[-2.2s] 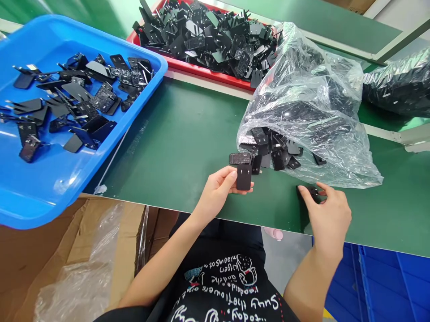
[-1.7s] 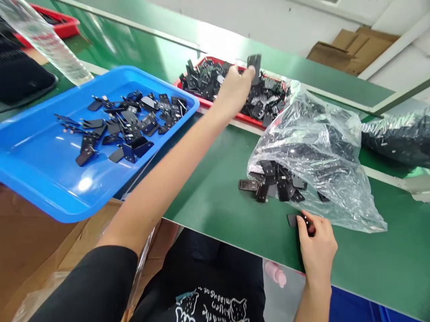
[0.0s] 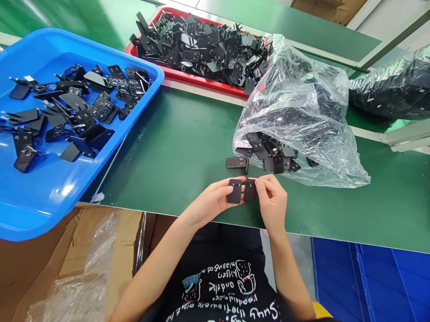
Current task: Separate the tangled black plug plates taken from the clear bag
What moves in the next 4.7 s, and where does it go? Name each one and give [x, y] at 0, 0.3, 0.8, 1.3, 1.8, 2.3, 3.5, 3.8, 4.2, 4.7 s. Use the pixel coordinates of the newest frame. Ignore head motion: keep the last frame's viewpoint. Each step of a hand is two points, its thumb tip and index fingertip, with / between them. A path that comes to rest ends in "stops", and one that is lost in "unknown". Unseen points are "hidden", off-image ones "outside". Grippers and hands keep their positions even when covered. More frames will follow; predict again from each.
black plug plate: [250, 190] [251, 192] [251, 191] [253, 190] [238, 191] [232, 185] hidden hidden hidden hidden
black plug plate: hidden hidden hidden hidden hidden [268, 169] [256, 184] [230, 183] [226, 187] [232, 184]
black plug plate: hidden hidden hidden hidden hidden hidden hidden hidden [269, 166] [249, 186]
left hand: [236, 187]/[247, 180] [238, 190]/[248, 181] [230, 183]/[247, 179] outside/[215, 31] [242, 184]/[250, 189] [229, 179]/[244, 177] [255, 128]/[254, 125] [238, 177]/[248, 181] [232, 182]/[238, 187] [233, 184]/[247, 176]
right hand: [259, 181]/[249, 187] [259, 181]/[250, 189] [260, 181]/[254, 195] [261, 184]/[262, 201] [246, 185]/[239, 185] [265, 177]/[263, 182] [264, 186]/[258, 197] [244, 181]/[240, 196] [267, 165]/[271, 161] [255, 187]/[253, 187]

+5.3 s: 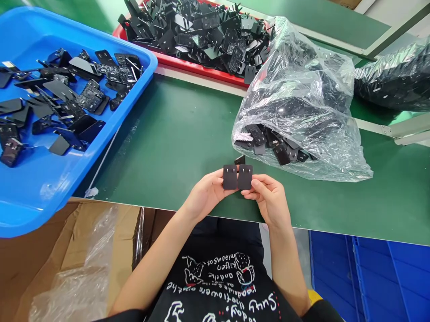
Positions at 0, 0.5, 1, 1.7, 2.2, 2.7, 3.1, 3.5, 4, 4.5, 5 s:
black plug plate: [230, 177] [229, 177] [220, 137] [248, 156] [239, 130] hidden hidden hidden hidden hidden hidden
black plug plate: [245, 177] [243, 177] [232, 141] [274, 159] [258, 131] hidden hidden hidden hidden hidden hidden
black plug plate: [240, 160] [240, 160] [240, 160] [240, 160] [240, 160] [240, 160] [243, 164] [222, 174] [233, 168] [235, 166] [238, 170]
black plug plate: hidden hidden hidden hidden hidden hidden [284, 159] [265, 175] [265, 173] [248, 173] [251, 174]
left hand: [227, 178]/[245, 169] [233, 179]/[244, 172] [231, 136]/[237, 132] [244, 144]/[273, 149] [238, 116]/[261, 115] [232, 120]/[231, 123] [233, 165]/[237, 164] [213, 179]/[212, 164] [233, 169]/[233, 171] [233, 170]/[238, 165] [233, 174]/[239, 168]
right hand: [251, 179]/[249, 179] [247, 181]/[246, 181] [248, 183]/[241, 182] [244, 184]/[236, 191] [242, 184]/[234, 187] [247, 183]/[236, 186] [284, 158]/[284, 152] [271, 184]/[270, 182] [270, 177]/[268, 182] [254, 176]/[251, 183] [257, 177]/[253, 182]

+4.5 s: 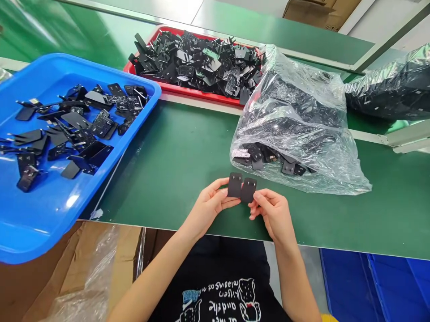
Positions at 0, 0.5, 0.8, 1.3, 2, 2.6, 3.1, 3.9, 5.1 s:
black plug plate: [234, 185] [237, 189] [238, 189] [238, 190] [238, 194] [234, 204] [238, 228] [226, 193] [241, 194]
black plug plate: [248, 190] [251, 190] [251, 190] [252, 192] [251, 193] [248, 202] [251, 193] [254, 191] [257, 189]
left hand: [233, 188]/[238, 182] [233, 192]/[239, 185] [234, 193]/[239, 185] [234, 194]/[240, 185] [235, 194]/[240, 194] [233, 191]/[227, 206] [232, 195]/[242, 190] [230, 198]/[242, 196] [241, 195]/[242, 209]
right hand: [254, 193]/[251, 199] [257, 194]/[253, 199] [258, 194]/[255, 200] [259, 193]/[255, 201] [257, 196]/[255, 202] [252, 200]/[252, 207] [257, 196]/[256, 201] [261, 194]/[258, 201] [262, 190]/[257, 194]

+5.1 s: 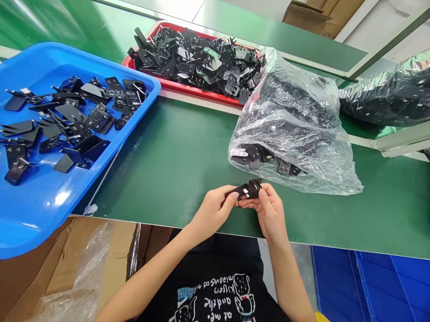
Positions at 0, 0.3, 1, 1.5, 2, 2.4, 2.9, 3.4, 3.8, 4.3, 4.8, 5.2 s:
black plug plate: [239, 192] [233, 204] [230, 189] [231, 186] [231, 186] [230, 186] [231, 187] [231, 187] [231, 187] [231, 187] [232, 188] [231, 196]
black plug plate: [254, 188] [256, 194] [247, 188] [246, 188] [245, 189] [244, 188] [245, 189] [244, 189] [244, 189] [244, 189] [244, 190] [247, 197]
left hand: [238, 193]/[238, 206] [246, 205]/[249, 203] [227, 185]/[243, 185] [228, 184]/[242, 182] [228, 184]/[243, 184] [228, 184]/[242, 185] [229, 185]/[243, 185] [228, 185]/[243, 185] [228, 185]/[242, 185] [228, 185]/[242, 186] [226, 184]/[239, 187] [232, 189]/[241, 194]
right hand: [259, 189]/[253, 193] [260, 192]/[255, 197] [252, 190]/[251, 188] [249, 194]/[250, 192] [250, 196]/[251, 181] [249, 195]/[250, 178] [250, 195]/[250, 178] [253, 194]/[250, 179] [252, 194]/[249, 179] [253, 194]/[250, 180] [252, 193]/[249, 180] [250, 197]/[251, 184]

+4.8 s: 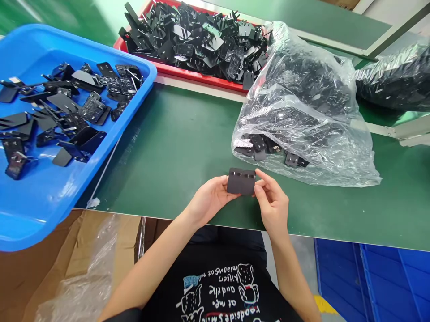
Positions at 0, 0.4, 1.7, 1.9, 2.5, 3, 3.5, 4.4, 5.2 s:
left hand: [228, 176]/[242, 179] [234, 181]/[245, 186] [113, 152]/[82, 121] [86, 155]/[67, 132] [163, 178]/[172, 170] [164, 178]/[172, 169] [163, 177]/[172, 169] [212, 186]/[219, 174] [219, 200]/[224, 188]

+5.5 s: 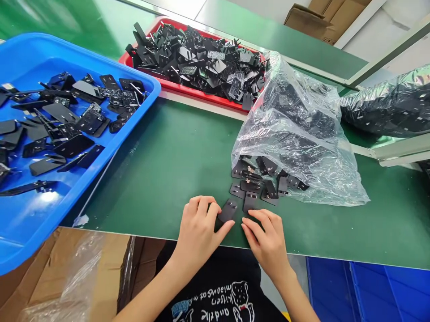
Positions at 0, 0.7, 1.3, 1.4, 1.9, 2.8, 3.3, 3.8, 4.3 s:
black plug plate: [228, 211] [232, 221] hidden hidden hidden hidden hidden [208, 208] [206, 207]
black plug plate: [251, 204] [244, 221] [224, 215] [221, 212] hidden hidden hidden hidden [217, 207]
black plug plate: [237, 190] [237, 190] [237, 190] [242, 201] [236, 211] [247, 214] [250, 217] hidden hidden
black plug plate: hidden [251, 189] [253, 195] [254, 197] [254, 199] [269, 196] [263, 223] [257, 217] hidden
black plug plate: hidden hidden hidden hidden hidden hidden [270, 195] [275, 214] [265, 218]
left hand: [229, 218]/[221, 214] [229, 229]/[232, 207] [229, 224]/[228, 202] [226, 222]/[224, 199] [239, 230]/[234, 198] [247, 228]/[245, 202] [248, 232]/[248, 204] [256, 225]/[256, 205] [263, 226]/[266, 203]
right hand: [249, 222]/[245, 218] [245, 235]/[242, 222] [251, 222]/[245, 205] [251, 230]/[246, 212] [252, 215]/[257, 194] [283, 196]/[279, 189] [276, 204]/[273, 199] [280, 228]/[278, 221] [286, 215]/[284, 206]

